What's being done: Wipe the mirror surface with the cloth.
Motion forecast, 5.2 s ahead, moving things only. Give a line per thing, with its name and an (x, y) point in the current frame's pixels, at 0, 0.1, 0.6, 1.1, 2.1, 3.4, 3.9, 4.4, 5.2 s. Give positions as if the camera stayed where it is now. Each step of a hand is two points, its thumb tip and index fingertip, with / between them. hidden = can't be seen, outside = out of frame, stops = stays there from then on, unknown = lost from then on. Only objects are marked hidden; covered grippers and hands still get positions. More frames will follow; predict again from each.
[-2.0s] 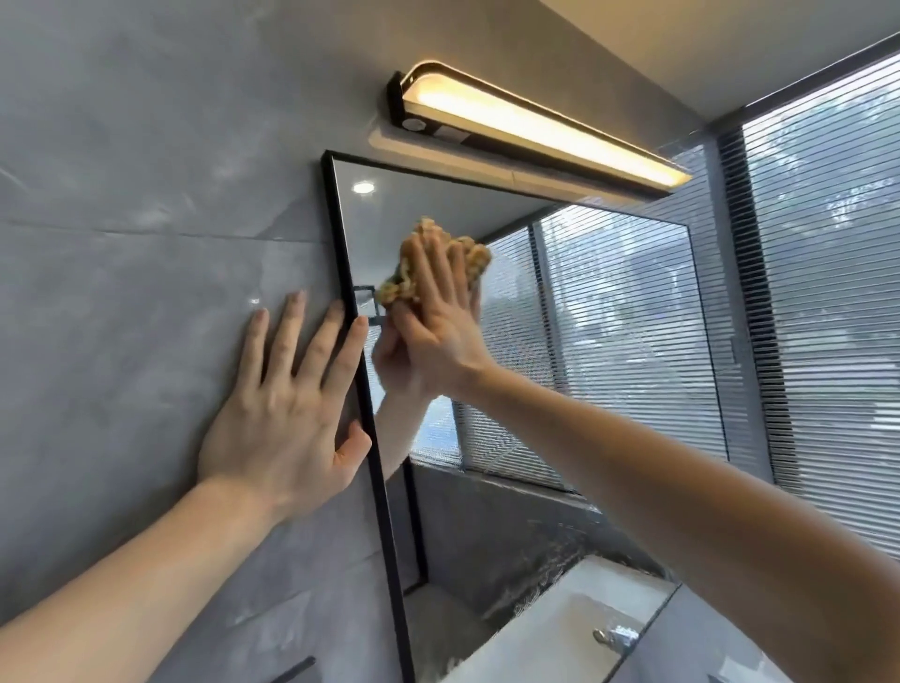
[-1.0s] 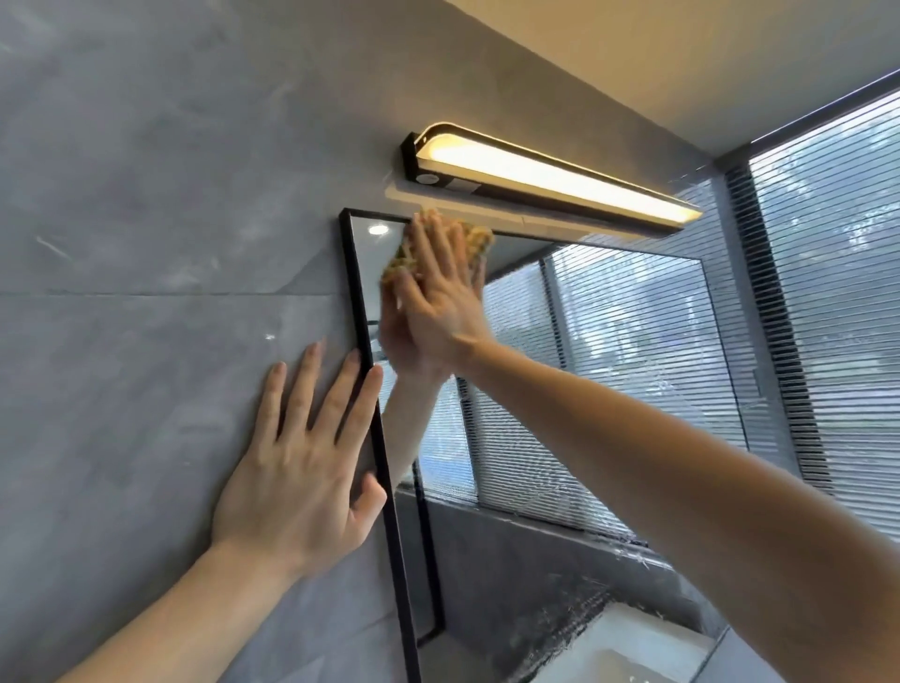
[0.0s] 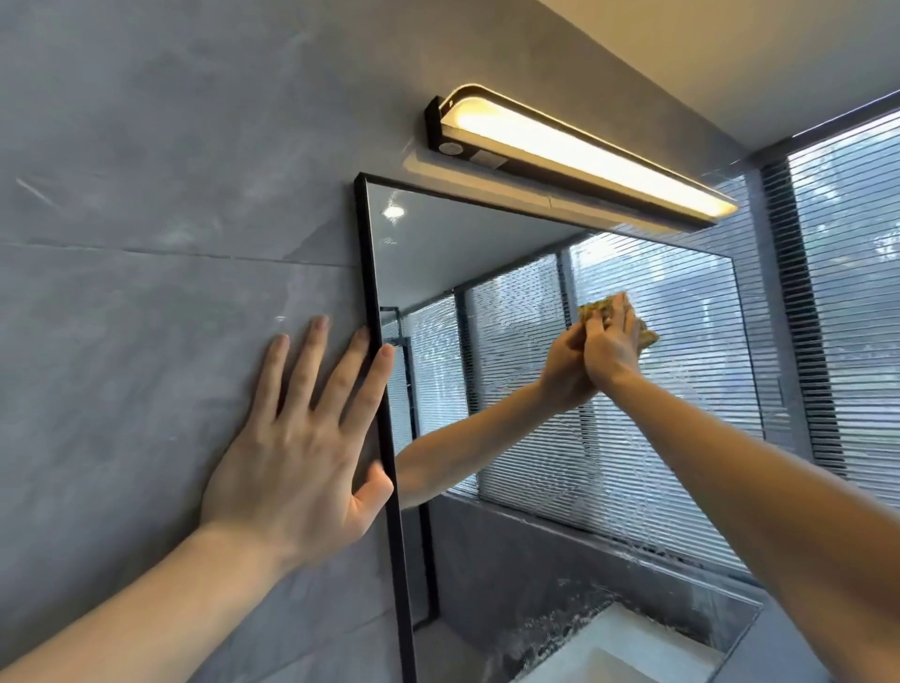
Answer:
checkered cloth: (619, 320) (595, 332) (518, 420) (642, 455) (657, 534) (663, 647) outside (663, 636) outside
right hand: (592, 313)/(620, 296) (566, 338)/(594, 306) (499, 459)/(506, 398) (613, 445)/(642, 427) (630, 520)/(658, 504) (648, 626)/(677, 619) outside (656, 610)/(683, 615) outside

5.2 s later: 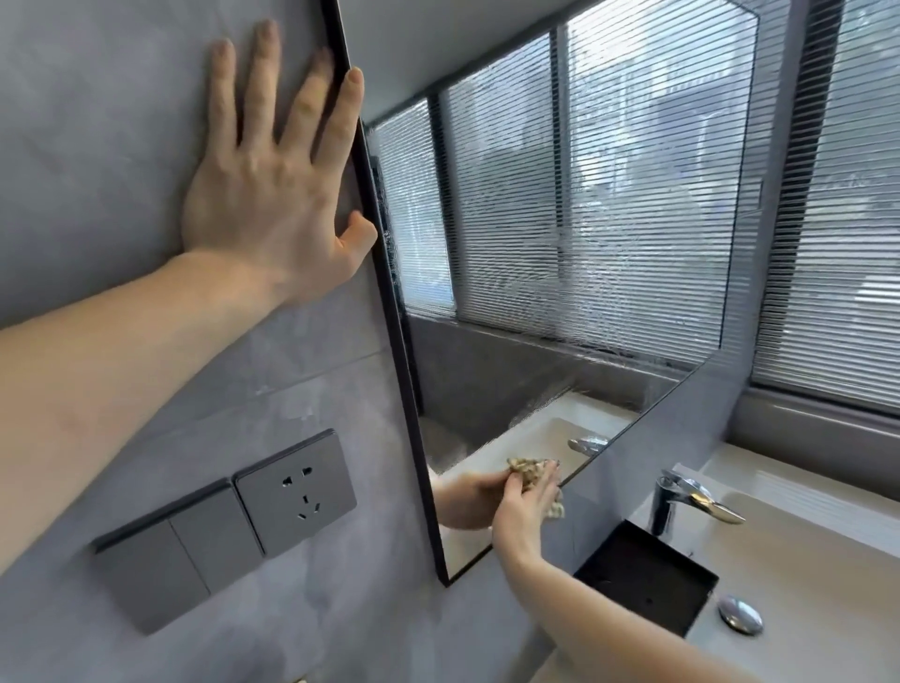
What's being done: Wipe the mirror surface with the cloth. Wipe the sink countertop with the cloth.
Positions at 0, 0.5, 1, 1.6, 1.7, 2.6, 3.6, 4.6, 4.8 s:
checkered cloth: (536, 484) (544, 403) (458, 541) outside outside outside outside outside outside
left hand: (362, 206)/(344, 61) (368, 209)/(351, 61) (447, 280)/(408, 159) outside outside outside outside outside outside
right hand: (517, 468)/(555, 457) (522, 397)/(563, 375) (468, 579)/(456, 511) outside outside outside outside outside outside

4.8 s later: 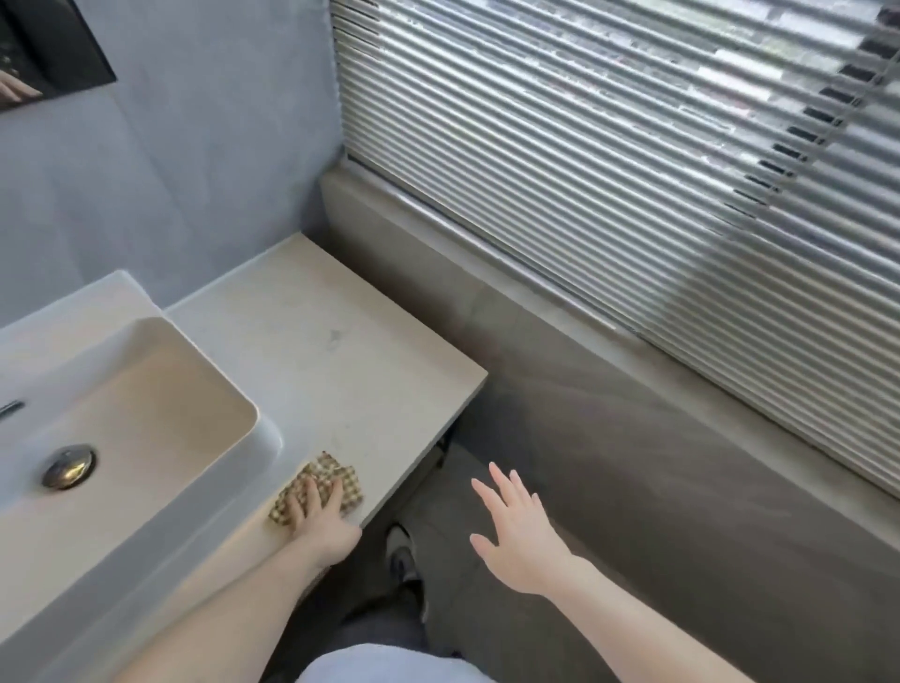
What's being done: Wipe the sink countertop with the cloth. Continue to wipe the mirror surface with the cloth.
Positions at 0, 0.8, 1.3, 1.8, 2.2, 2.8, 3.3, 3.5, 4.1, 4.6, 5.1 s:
checkered cloth: (316, 487) (369, 369) (373, 381) (372, 386) (361, 354) (209, 77) outside outside hidden hidden hidden
left hand: (352, 524)/(335, 479) (375, 377)/(348, 362) (366, 361)/(375, 349) (360, 362)/(365, 358) (347, 339)/(347, 336) (165, 47)/(166, 40) outside unknown
right hand: (475, 528)/(478, 473) (449, 365)/(436, 339) (438, 322)/(417, 303) (429, 315)/(410, 299) (420, 302)/(399, 286) (299, 100)/(266, 56) outside outside unknown

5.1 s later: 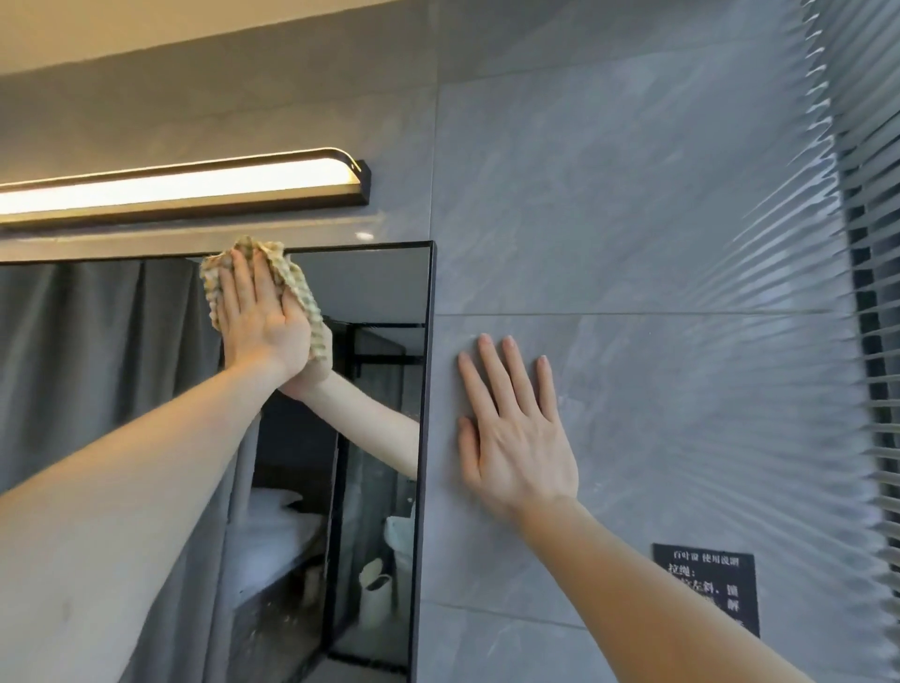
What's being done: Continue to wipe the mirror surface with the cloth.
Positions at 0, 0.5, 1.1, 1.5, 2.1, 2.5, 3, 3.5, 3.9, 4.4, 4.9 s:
checkered cloth: (266, 306) (419, 290) (196, 332) (380, 287) (287, 337) (150, 407) (393, 278) (349, 433) (279, 414) (86, 487) (316, 472)
left hand: (288, 286)/(252, 251) (445, 313)/(434, 255) (221, 321)/(183, 292) (410, 305)/(393, 242) (313, 334)/(286, 287) (179, 397)/(139, 366) (421, 308)/(413, 245) (370, 470)/(371, 405) (302, 436)/(288, 376) (111, 483)/(74, 461) (343, 508)/(331, 439)
right hand: (472, 416)/(473, 352) (473, 415)/(483, 349) (477, 416)/(485, 353) (476, 418)/(483, 355) (422, 456)/(445, 397) stops

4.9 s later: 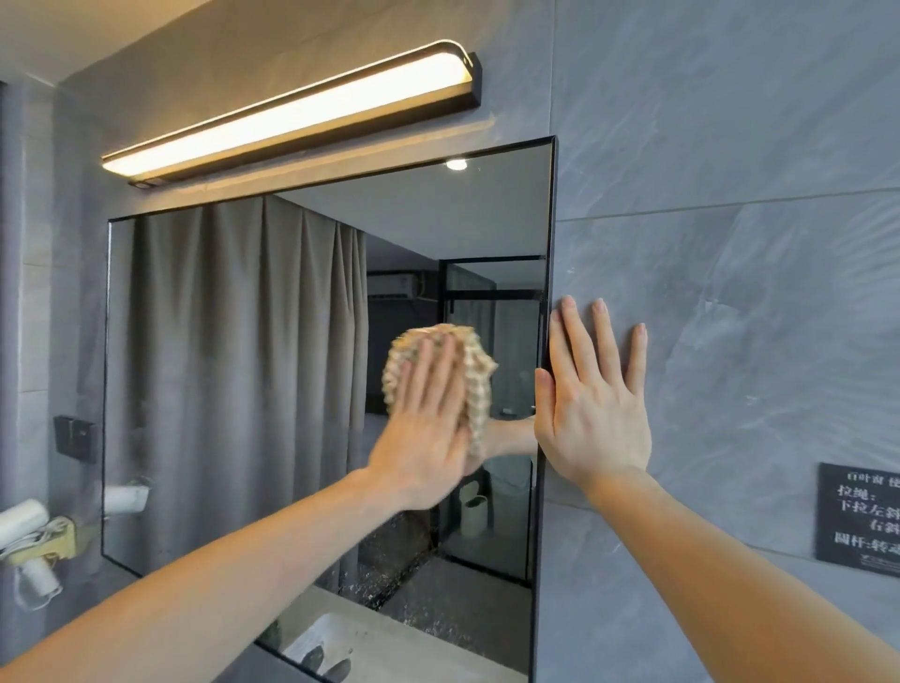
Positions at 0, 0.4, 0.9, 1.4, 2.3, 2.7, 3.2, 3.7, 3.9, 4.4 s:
checkered cloth: (440, 380) (385, 321) (424, 391) (481, 220) (458, 425) (481, 233) (489, 476) (408, 347) (332, 382) (338, 430)
left hand: (467, 413)/(452, 351) (407, 340)/(389, 293) (450, 420)/(439, 360) (511, 251)/(501, 187) (474, 471)/(488, 406) (513, 264)/(498, 200) (506, 532)/(520, 462) (427, 372)/(412, 315) (348, 390)/(326, 345) (358, 449)/(336, 397)
right hand: (549, 368)/(567, 310) (549, 369)/(568, 313) (549, 368)/(566, 312) (552, 368)/(567, 314) (550, 369)/(565, 315) (552, 371)/(566, 315) (563, 418)/(558, 361) (567, 454)/(560, 389) stops

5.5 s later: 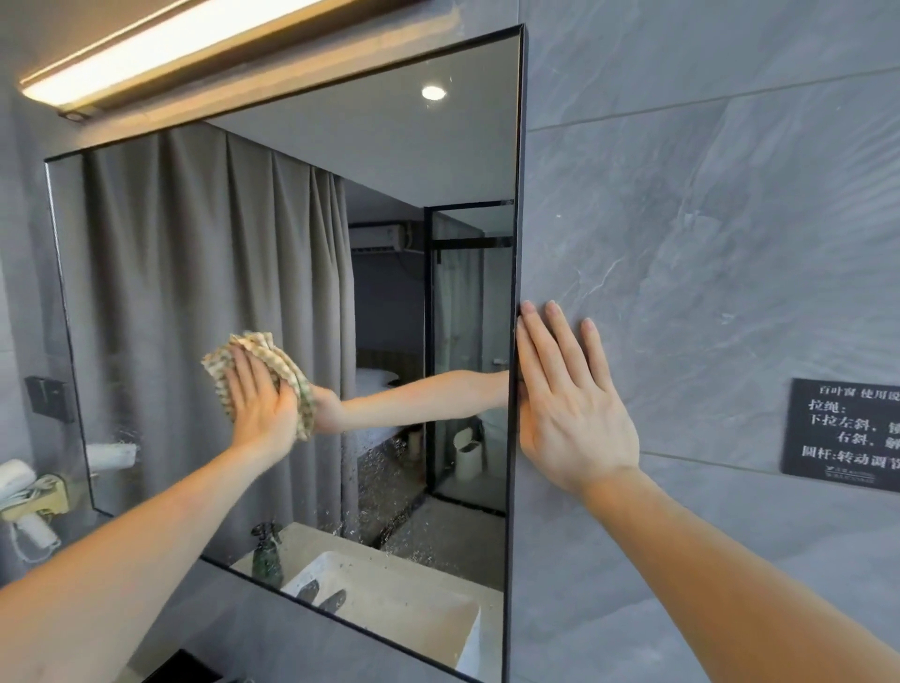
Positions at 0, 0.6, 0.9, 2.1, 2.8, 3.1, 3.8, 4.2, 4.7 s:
checkered cloth: (257, 380) (408, 365) (444, 271) (460, 310) (452, 473) (462, 373) (438, 560) (348, 349) (366, 571)
left hand: (285, 375)/(247, 349) (439, 399)/(427, 335) (474, 310)/(463, 243) (492, 345)/(481, 275) (472, 524)/(478, 453) (491, 412)/(478, 344) (458, 607)/(456, 542) (372, 368)/(350, 312) (389, 592)/(355, 540)

